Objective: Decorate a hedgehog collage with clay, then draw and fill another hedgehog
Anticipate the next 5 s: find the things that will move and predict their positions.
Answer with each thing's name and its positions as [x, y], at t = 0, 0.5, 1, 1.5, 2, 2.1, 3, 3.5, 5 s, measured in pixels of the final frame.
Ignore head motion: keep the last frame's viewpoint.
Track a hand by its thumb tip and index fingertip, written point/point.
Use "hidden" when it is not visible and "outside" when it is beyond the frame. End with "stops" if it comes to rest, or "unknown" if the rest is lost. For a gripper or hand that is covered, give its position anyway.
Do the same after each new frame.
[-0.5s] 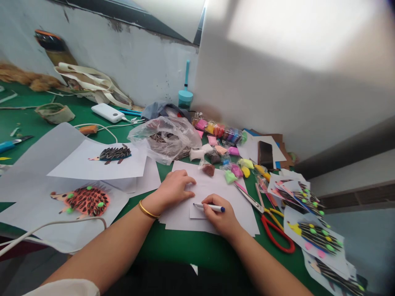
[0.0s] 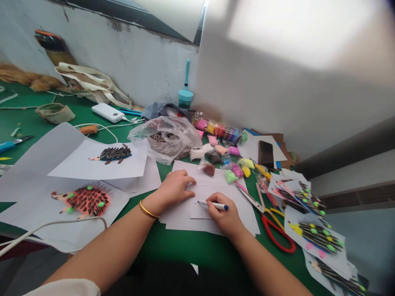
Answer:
white marker with blue end: [214, 205] [216, 201] [211, 209] [213, 209] [222, 206] [222, 204] [220, 202] [222, 204] [225, 201]
right hand: [210, 203]/[208, 205] [212, 200]/[210, 201] [207, 207]/[204, 208] [209, 208]/[206, 210] [218, 202]/[217, 206] [217, 201]/[216, 204] [215, 199]/[213, 201] [217, 201]/[216, 204] [221, 201]/[218, 198]

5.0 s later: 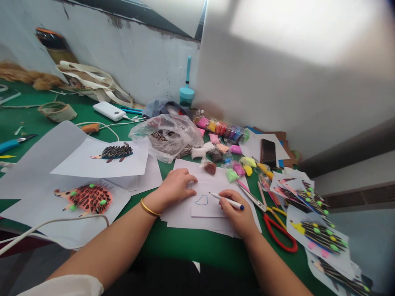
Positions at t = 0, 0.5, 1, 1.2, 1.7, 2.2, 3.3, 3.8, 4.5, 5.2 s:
white marker with blue end: [226, 200] [222, 204] [218, 200] [220, 199] [233, 197] [242, 206] [229, 210] [246, 207] stops
right hand: [222, 199]/[219, 197] [218, 201]/[214, 200] [214, 200]/[210, 197] [216, 197]/[213, 195] [229, 195]/[226, 193] [237, 203]/[234, 203] [224, 207]/[221, 208] [241, 202]/[236, 204] [241, 202]/[237, 203] [242, 200]/[238, 201]

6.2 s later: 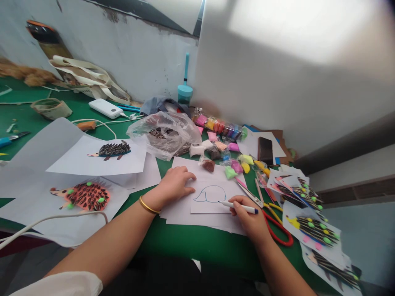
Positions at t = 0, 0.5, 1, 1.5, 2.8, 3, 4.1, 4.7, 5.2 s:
white marker with blue end: [238, 206] [231, 208] [230, 207] [240, 211] [226, 211] [231, 208] [220, 203] [218, 203] [224, 200]
right hand: [234, 202]/[229, 204] [226, 205]/[222, 207] [227, 204]/[223, 205] [234, 212]/[227, 204] [222, 212]/[218, 207] [225, 206]/[220, 202] [216, 201]/[211, 197] [214, 201]/[209, 198] [219, 197]/[215, 194]

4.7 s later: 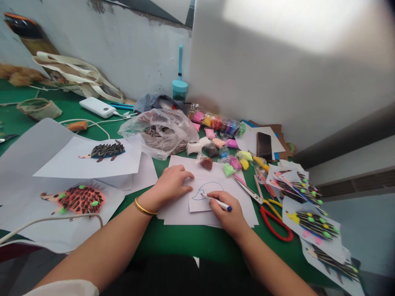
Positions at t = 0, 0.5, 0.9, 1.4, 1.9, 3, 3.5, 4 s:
white marker with blue end: [217, 201] [222, 199] [220, 201] [217, 202] [226, 197] [223, 205] [223, 205] [224, 209]
left hand: [191, 188]/[193, 179] [191, 188]/[193, 179] [191, 187]/[194, 178] [191, 186]/[194, 178] [191, 184]/[195, 180] [191, 201]/[195, 180] stops
right hand: [212, 200]/[207, 197] [217, 196]/[213, 192] [214, 199]/[210, 195] [210, 202]/[208, 196] [222, 194]/[220, 191] [218, 203]/[215, 203] [219, 202]/[215, 203] [219, 204]/[215, 206]

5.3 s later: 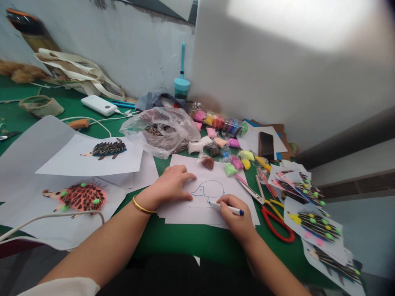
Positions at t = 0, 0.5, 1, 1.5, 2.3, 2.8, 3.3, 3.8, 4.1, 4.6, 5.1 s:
white marker with blue end: [226, 208] [226, 208] [228, 206] [228, 208] [234, 205] [234, 207] [235, 208] [236, 208] [237, 206] [236, 205] [239, 206]
right hand: [222, 203]/[218, 206] [223, 204]/[219, 207] [224, 201]/[219, 202] [224, 203]/[220, 206] [230, 200]/[225, 202] [229, 202]/[225, 205] [231, 203]/[227, 206] [232, 203]/[228, 206] [233, 201]/[229, 204] [232, 201]/[228, 202] [235, 201]/[230, 205]

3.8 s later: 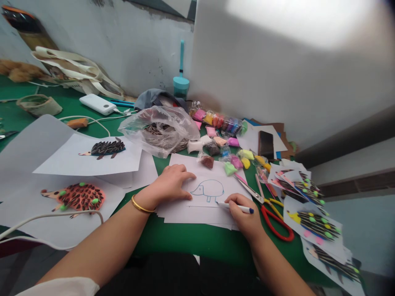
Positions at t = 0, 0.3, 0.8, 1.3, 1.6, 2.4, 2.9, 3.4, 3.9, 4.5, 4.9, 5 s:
white marker with blue end: [236, 207] [236, 205] [235, 204] [238, 206] [237, 204] [225, 183] [224, 183] [212, 192] stops
left hand: [192, 199]/[196, 179] [192, 199]/[196, 179] [192, 199]/[196, 179] [192, 199]/[196, 179] [192, 199]/[196, 179] [194, 198]/[196, 179] [192, 188]/[197, 179] stops
right hand: [231, 202]/[227, 206] [232, 200]/[228, 203] [231, 200]/[227, 202] [234, 201]/[229, 204] [231, 199]/[227, 201] [221, 180]/[216, 180] [220, 180]/[217, 180] [210, 191]/[207, 191] stops

